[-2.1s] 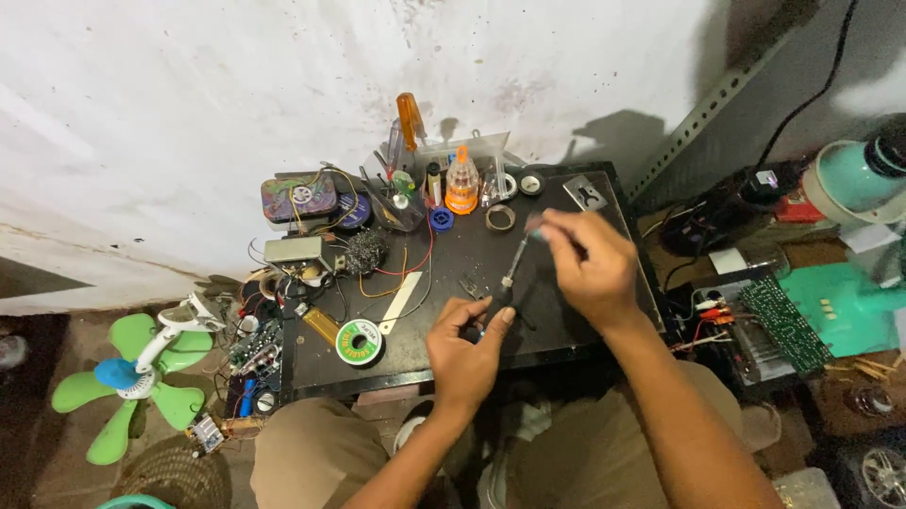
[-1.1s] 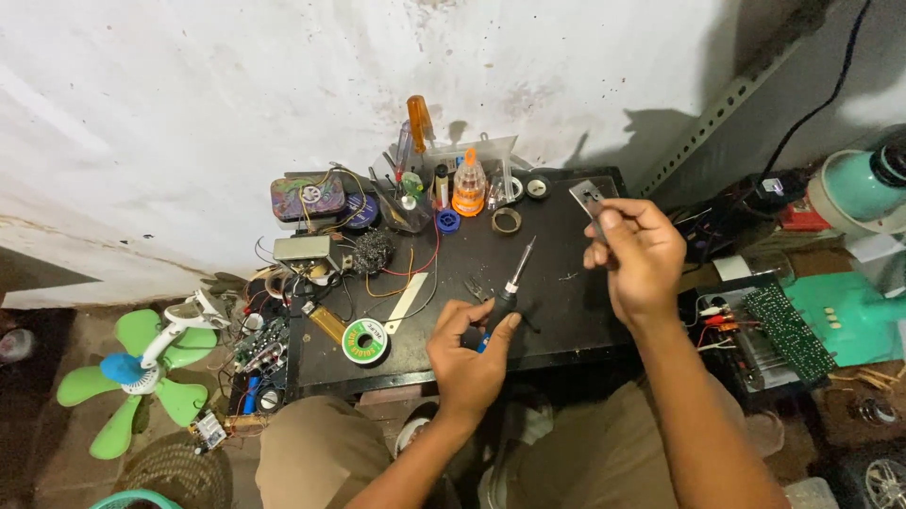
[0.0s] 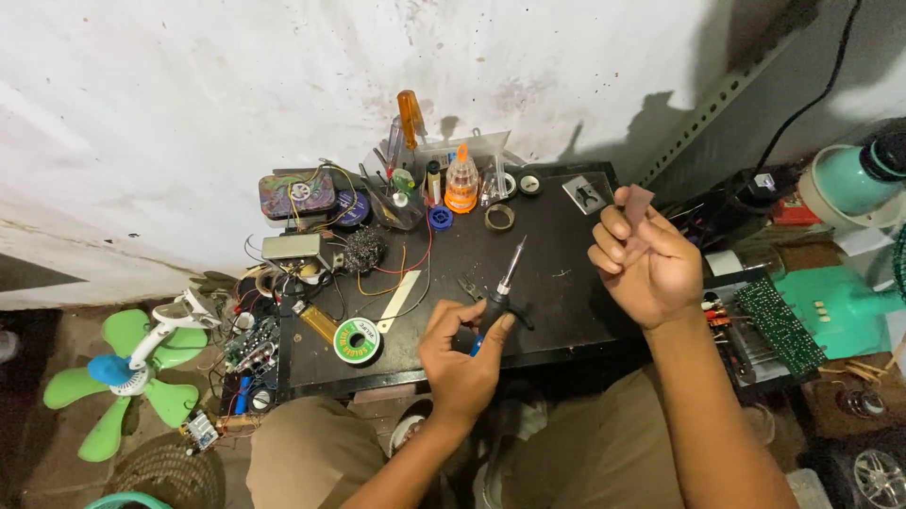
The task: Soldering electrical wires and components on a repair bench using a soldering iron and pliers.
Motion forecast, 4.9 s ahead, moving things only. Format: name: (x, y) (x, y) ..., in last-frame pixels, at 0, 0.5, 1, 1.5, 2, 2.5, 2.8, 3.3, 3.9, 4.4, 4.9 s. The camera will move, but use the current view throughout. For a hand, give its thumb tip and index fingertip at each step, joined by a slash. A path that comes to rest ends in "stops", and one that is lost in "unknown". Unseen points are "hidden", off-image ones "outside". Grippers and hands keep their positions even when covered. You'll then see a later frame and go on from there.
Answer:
black and blue soldering iron: (495, 305) (484, 296) (458, 280) (467, 285) (477, 291) (475, 292) (471, 292) (482, 298) (470, 292) (496, 296) (507, 299)
small brown sandpaper piece: (637, 206) (589, 215) (513, 265) (504, 282) (506, 294) (509, 292) (507, 295) (510, 293) (511, 289) (560, 243) (558, 237)
left hand: (507, 319)/(491, 306) (496, 310)/(485, 303) (484, 286)/(475, 284) (495, 289)/(486, 285) (502, 293)/(496, 300) (507, 291)/(502, 293) (500, 293)/(496, 296) (512, 297)/(506, 295) (506, 296)/(494, 286) (486, 299)/(514, 304) (508, 309)/(513, 317)
right hand: (634, 220)/(621, 197) (584, 224)/(587, 221) (523, 273)/(517, 264) (515, 292)/(511, 284) (514, 301)/(515, 289) (524, 298)/(516, 291) (514, 304)/(506, 296) (522, 289)/(519, 289) (516, 300)/(506, 285) (572, 241)/(560, 248) (568, 233)/(565, 225)

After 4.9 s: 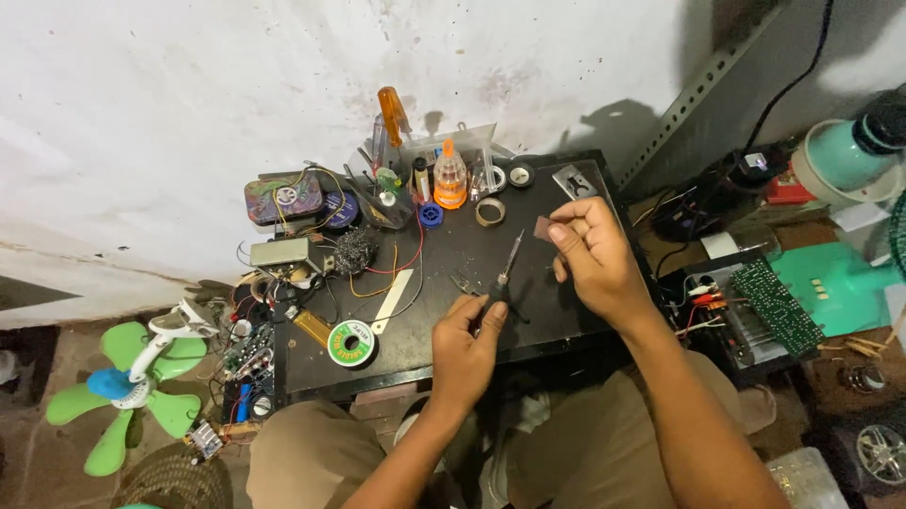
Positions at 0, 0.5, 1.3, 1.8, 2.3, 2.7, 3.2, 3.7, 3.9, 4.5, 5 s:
small brown sandpaper piece: (545, 229) (546, 221) (540, 215) (525, 231) (548, 211) (529, 227) (553, 209) (532, 228) (568, 207) (533, 228) (547, 211)
left hand: (499, 304)/(504, 311) (491, 301)/(501, 311) (496, 299)/(504, 314) (496, 300)/(510, 315) (492, 297)/(516, 307) (494, 299)/(523, 313) (491, 293)/(526, 318) (495, 297)/(531, 324) (488, 295)/(524, 307) (511, 308)/(500, 289) (507, 308)/(496, 288)
right hand: (555, 225)/(552, 217) (555, 217)/(560, 208) (553, 211)/(559, 208) (529, 229)/(536, 221) (562, 211)/(568, 208) (536, 224)/(544, 218) (566, 208)/(572, 203) (540, 225)/(547, 217) (580, 204)/(583, 200) (550, 227)/(550, 218) (563, 213)/(563, 206)

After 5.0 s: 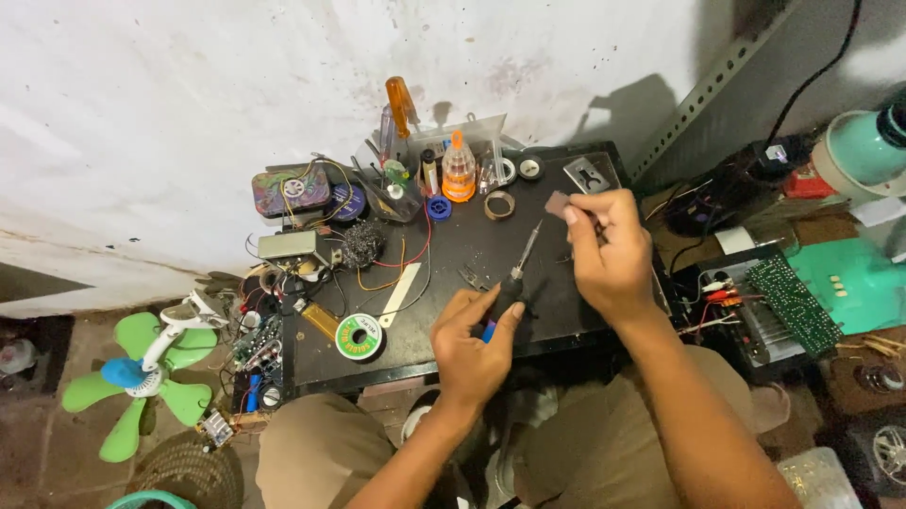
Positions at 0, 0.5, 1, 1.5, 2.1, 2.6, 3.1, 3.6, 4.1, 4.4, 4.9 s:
small brown sandpaper piece: (558, 205) (548, 212) (563, 203) (537, 220) (625, 195) (563, 218) (541, 223) (546, 224) (550, 220) (557, 219) (542, 230)
right hand: (574, 208)/(574, 200) (557, 214)/(559, 207) (577, 209)/(578, 202) (547, 222)/(548, 213) (624, 201)/(609, 194) (574, 214)/(571, 222) (547, 223)/(557, 228) (549, 220)/(556, 226) (557, 217)/(558, 222) (568, 212)/(564, 220) (554, 224)/(549, 225)

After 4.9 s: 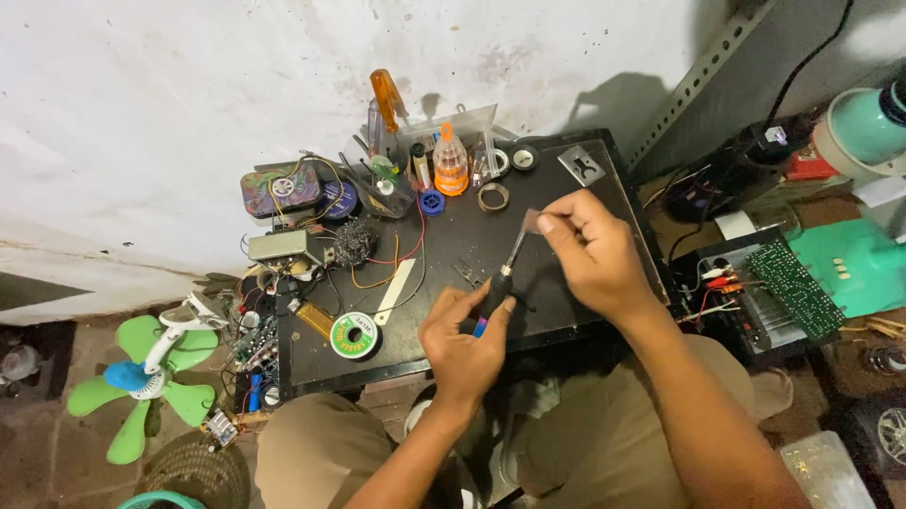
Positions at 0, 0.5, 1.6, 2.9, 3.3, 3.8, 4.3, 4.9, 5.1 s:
black and blue soldering iron: (500, 287) (498, 286) (502, 290) (507, 290) (470, 275) (452, 284) (473, 276) (487, 269) (485, 265)
small brown sandpaper piece: (534, 222) (637, 193) (545, 205) (542, 209) (600, 212) (533, 240) (525, 204) stops
left hand: (510, 300)/(490, 283) (507, 301)/(489, 284) (512, 305)/(498, 289) (517, 305)/(505, 294) (478, 287)/(479, 281) (464, 294)/(463, 289) (491, 290)/(479, 290) (515, 278)/(499, 276) (504, 270)/(497, 281)
right hand: (546, 216)/(540, 217) (628, 188)/(623, 198) (552, 197)/(553, 206) (549, 205)/(552, 209) (611, 206)/(612, 209) (533, 239)/(534, 237) (533, 203)/(540, 187) (523, 306)/(532, 262) (511, 380)/(502, 369)

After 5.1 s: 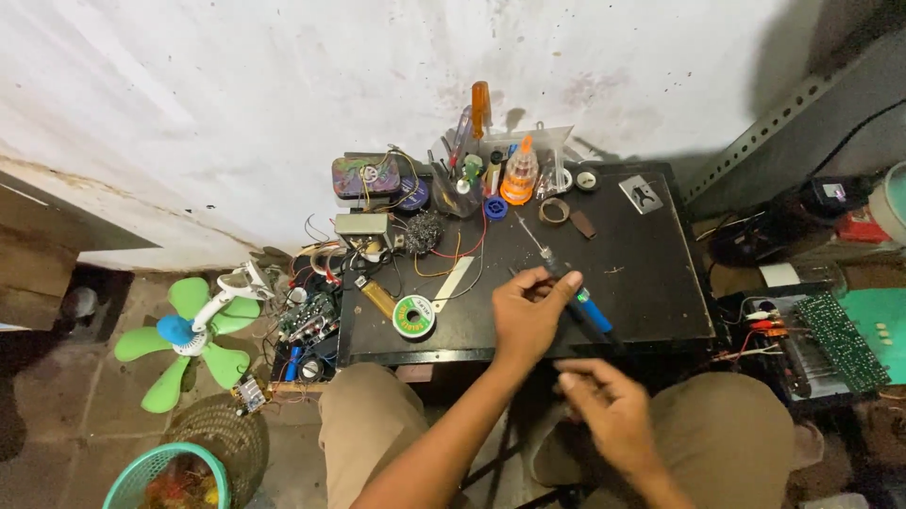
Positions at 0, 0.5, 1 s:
black and blue soldering iron: (558, 269) (620, 271) (640, 254)
left hand: (575, 276)/(567, 285) (576, 295)/(566, 287) (518, 309)/(507, 308)
right hand: (565, 380)/(556, 369) (668, 301)/(644, 276) (677, 268)/(658, 254)

